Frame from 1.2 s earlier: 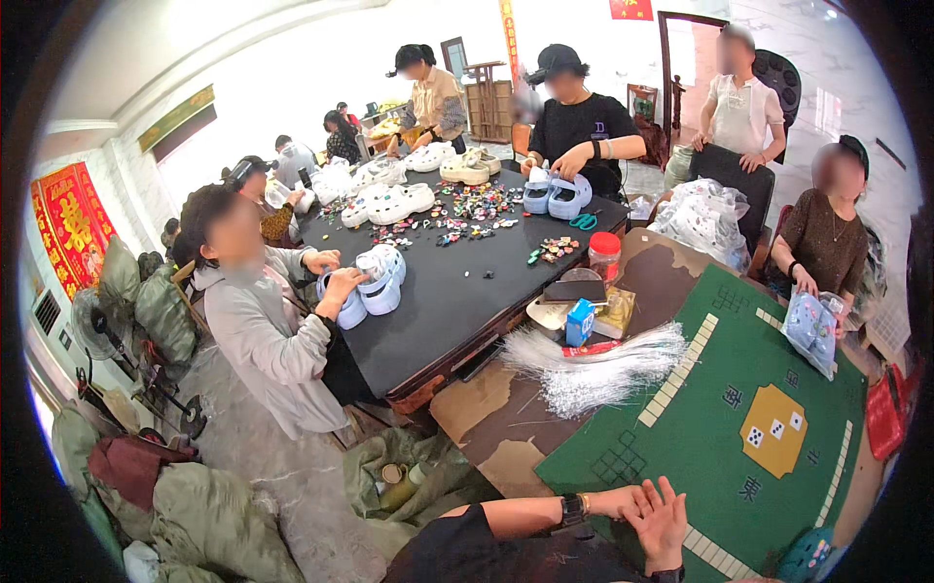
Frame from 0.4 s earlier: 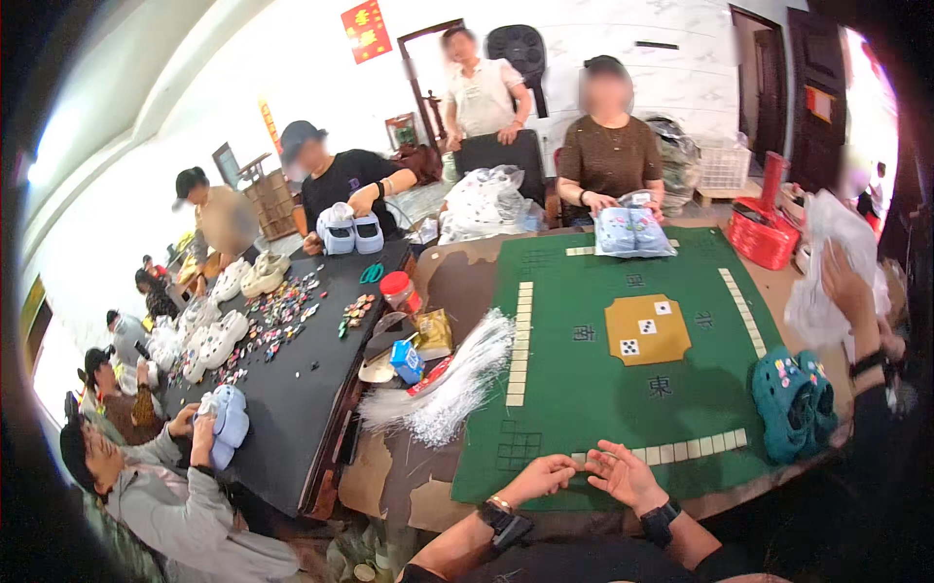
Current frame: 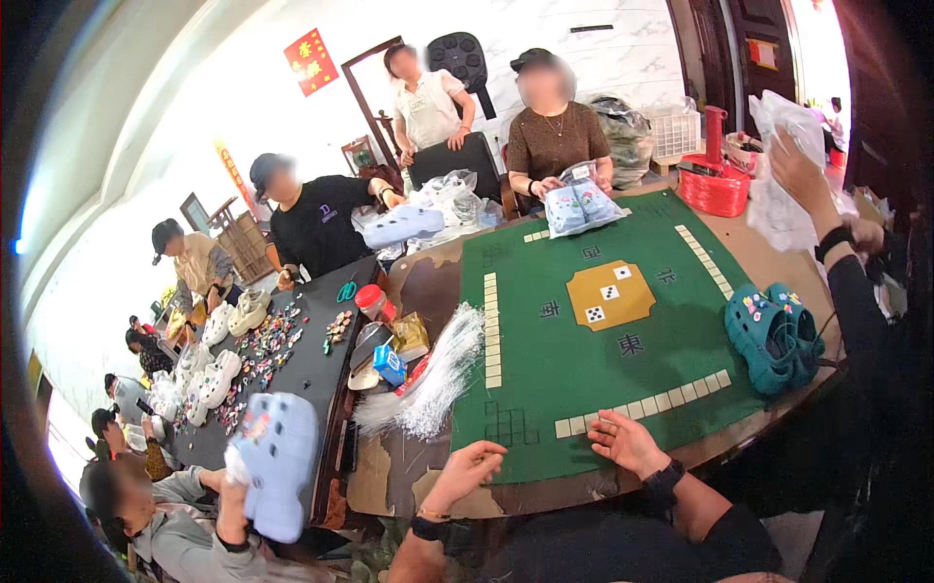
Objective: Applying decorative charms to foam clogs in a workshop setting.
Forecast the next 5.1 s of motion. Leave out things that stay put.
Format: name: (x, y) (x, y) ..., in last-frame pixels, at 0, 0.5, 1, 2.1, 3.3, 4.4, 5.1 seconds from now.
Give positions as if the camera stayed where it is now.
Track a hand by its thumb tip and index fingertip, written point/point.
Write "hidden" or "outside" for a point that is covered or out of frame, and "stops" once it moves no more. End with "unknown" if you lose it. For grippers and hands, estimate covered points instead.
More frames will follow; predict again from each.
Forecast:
light blue clog with charms: hidden (373, 421) (411, 440) (519, 388) (513, 398) stops
light blue clog with charms and white stuffing: hidden (415, 466) (448, 471) (575, 384) stops
thin white plastic tag fastener: hidden hidden hidden hidden hidden (449, 416) (587, 448)
left hand: (500, 458)/(505, 453) (515, 512)/(516, 495) (398, 488)/(387, 475) (515, 390)/(505, 384) (432, 451)/(426, 452) (456, 421)/(452, 398) (470, 413)/(468, 394)
right hand: (615, 414)/(603, 414) (597, 409)/(585, 404) (507, 463)/(500, 429) (617, 390)/(618, 364) (633, 394)/(628, 380) (460, 417)/(461, 418) (600, 455)/(606, 463)

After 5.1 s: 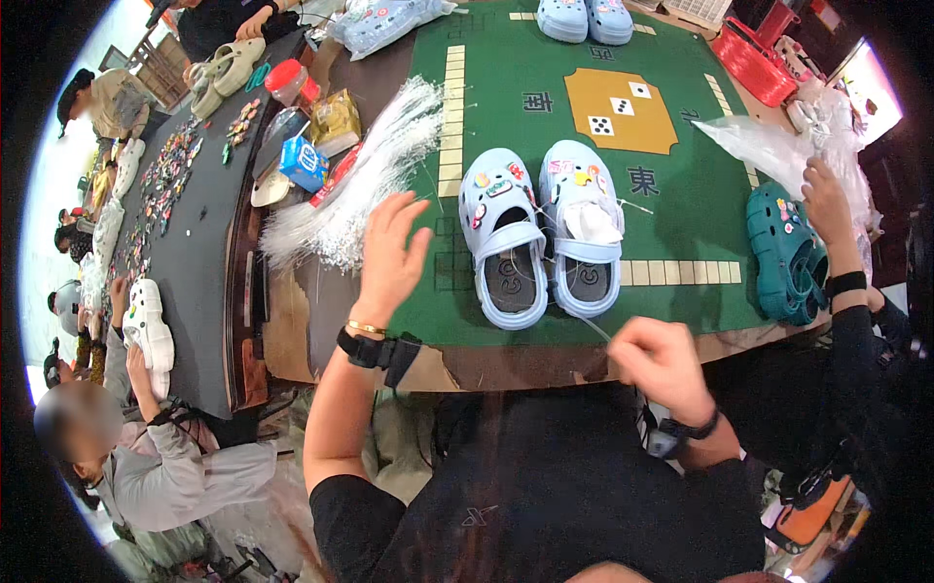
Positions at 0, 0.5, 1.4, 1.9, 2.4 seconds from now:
thin white plastic tag fastener: (598, 329) (512, 253) (603, 286) (591, 261) (600, 242)
left hand: (423, 234)/(422, 206) (497, 232)/(506, 231) (605, 237)/(594, 240) (612, 242)/(605, 239) (592, 204)/(589, 202)
right hand: (617, 347)/(619, 358) (519, 267)/(524, 271) (601, 327)/(604, 317) (579, 303)/(580, 290) (608, 280)/(607, 267)

